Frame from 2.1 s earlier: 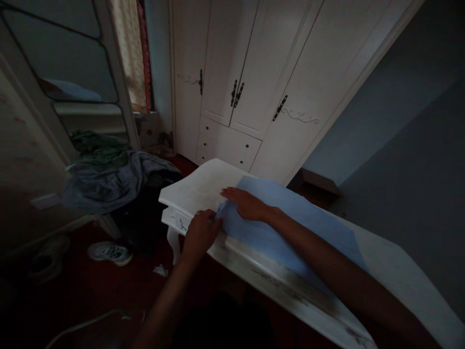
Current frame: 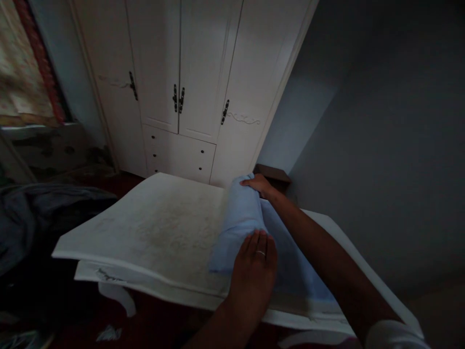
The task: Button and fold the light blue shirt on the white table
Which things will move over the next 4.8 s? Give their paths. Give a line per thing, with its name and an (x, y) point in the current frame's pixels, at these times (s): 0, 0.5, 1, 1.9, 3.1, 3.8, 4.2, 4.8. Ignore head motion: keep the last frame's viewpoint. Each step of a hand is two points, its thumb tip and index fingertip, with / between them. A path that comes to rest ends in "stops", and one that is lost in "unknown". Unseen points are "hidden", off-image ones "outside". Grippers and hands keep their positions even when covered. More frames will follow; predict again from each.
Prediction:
light blue shirt: (248, 221) (268, 233) (272, 238) (279, 239) (272, 241) (282, 242) stops
left hand: (264, 256)/(271, 239) (326, 284)/(328, 268) (332, 293)/(335, 275) (334, 305)/(340, 299) (273, 274)/(276, 278) (281, 285)/(291, 268) (294, 287)/(298, 279) (303, 277)/(301, 270)
right hand: (241, 185)/(246, 185) (282, 197)/(285, 201) (287, 212)/(293, 215) (296, 216)/(298, 212) (250, 198)/(250, 195) (257, 197)/(257, 191) (278, 208)/(277, 205) (281, 205)/(283, 200)

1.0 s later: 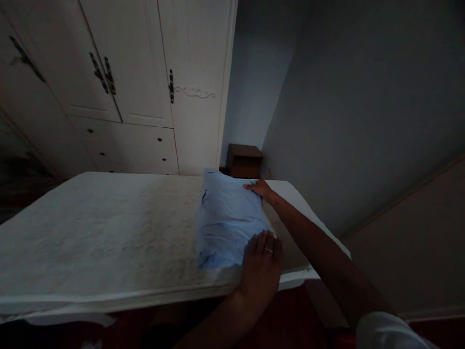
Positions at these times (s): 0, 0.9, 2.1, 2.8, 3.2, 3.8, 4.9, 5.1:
light blue shirt: (230, 216) (235, 217) (220, 221) (228, 219) (235, 216) (235, 217) stops
left hand: (276, 255)/(279, 238) (272, 268)/(278, 260) (207, 258)/(213, 259) (217, 266)/(226, 246) (238, 261)/(243, 252) (239, 251)/(243, 243) (244, 294)/(246, 249) (243, 298)/(245, 253)
right hand: (243, 187)/(250, 189) (252, 189)/(256, 184) (204, 181)/(205, 178) (210, 178)/(211, 172) (235, 185)/(237, 182) (236, 182)/(241, 176) (229, 187)/(231, 179) (226, 186)/(229, 177)

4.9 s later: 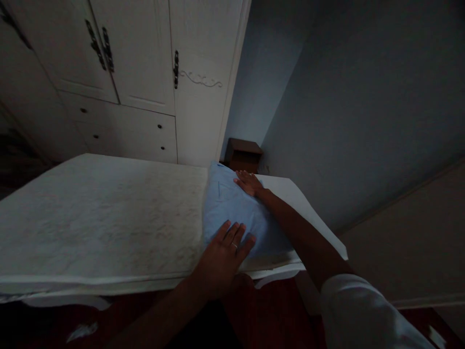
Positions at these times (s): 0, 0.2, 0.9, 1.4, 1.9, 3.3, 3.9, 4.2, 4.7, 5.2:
left hand: (253, 280)/(254, 239) (252, 284)/(253, 243) (252, 284)/(254, 242) (254, 297)/(255, 253) (248, 224)/(242, 210) (255, 260)/(253, 217) (244, 215)/(238, 197) (250, 232)/(244, 198) unknown
right hand: (234, 180)/(236, 172) (231, 178)/(234, 170) (204, 177)/(207, 167) (205, 176)/(207, 168) (247, 174)/(250, 173) (264, 177)/(266, 178) (250, 179)/(254, 182) (255, 179)/(256, 180) (252, 180)/(258, 182) (255, 184)/(259, 184)

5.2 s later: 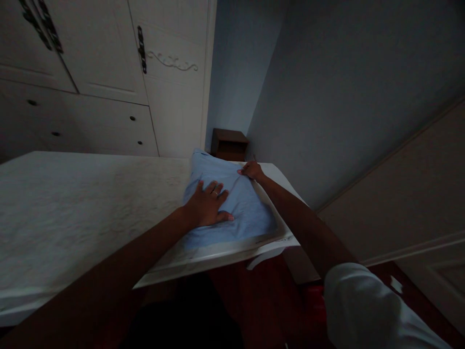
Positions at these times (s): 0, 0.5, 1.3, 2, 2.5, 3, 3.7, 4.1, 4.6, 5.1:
left hand: (233, 217)/(228, 193) (250, 268)/(252, 222) (215, 219)/(211, 200) (205, 254)/(217, 228) (210, 264)/(220, 232) (208, 258)/(221, 233) (210, 247)/(215, 219) (205, 255)/(203, 216) (175, 222)/(176, 221) (176, 235)/(174, 238)
right hand: (238, 172)/(242, 172) (233, 165)/(239, 165) (219, 173)/(226, 166) (184, 170)/(194, 159) (190, 165)/(199, 156) (194, 170)/(201, 161) (259, 236)/(250, 231) (266, 238)/(257, 231) (279, 240)/(272, 230) (237, 270)/(220, 264)

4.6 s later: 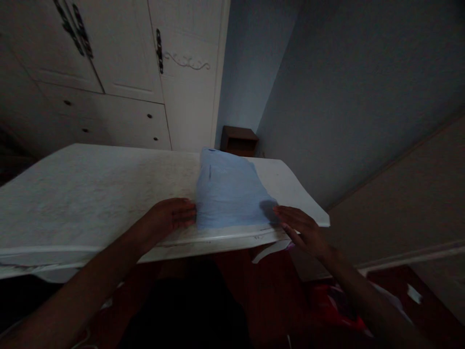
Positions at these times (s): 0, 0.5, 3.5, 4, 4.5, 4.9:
light blue shirt: (230, 190) (230, 190) (254, 188) (273, 190) (278, 189) (272, 186)
left hand: (190, 203)/(190, 204) (191, 214)/(189, 216) (239, 206)/(232, 206) (267, 204)/(254, 199) (275, 195)/(269, 184) (285, 219)/(280, 201)
right hand: (282, 227)/(275, 216) (242, 245)/(228, 237) (255, 165)/(256, 166) (273, 167)/(275, 167) (260, 152)/(262, 146) (236, 159)/(236, 152)

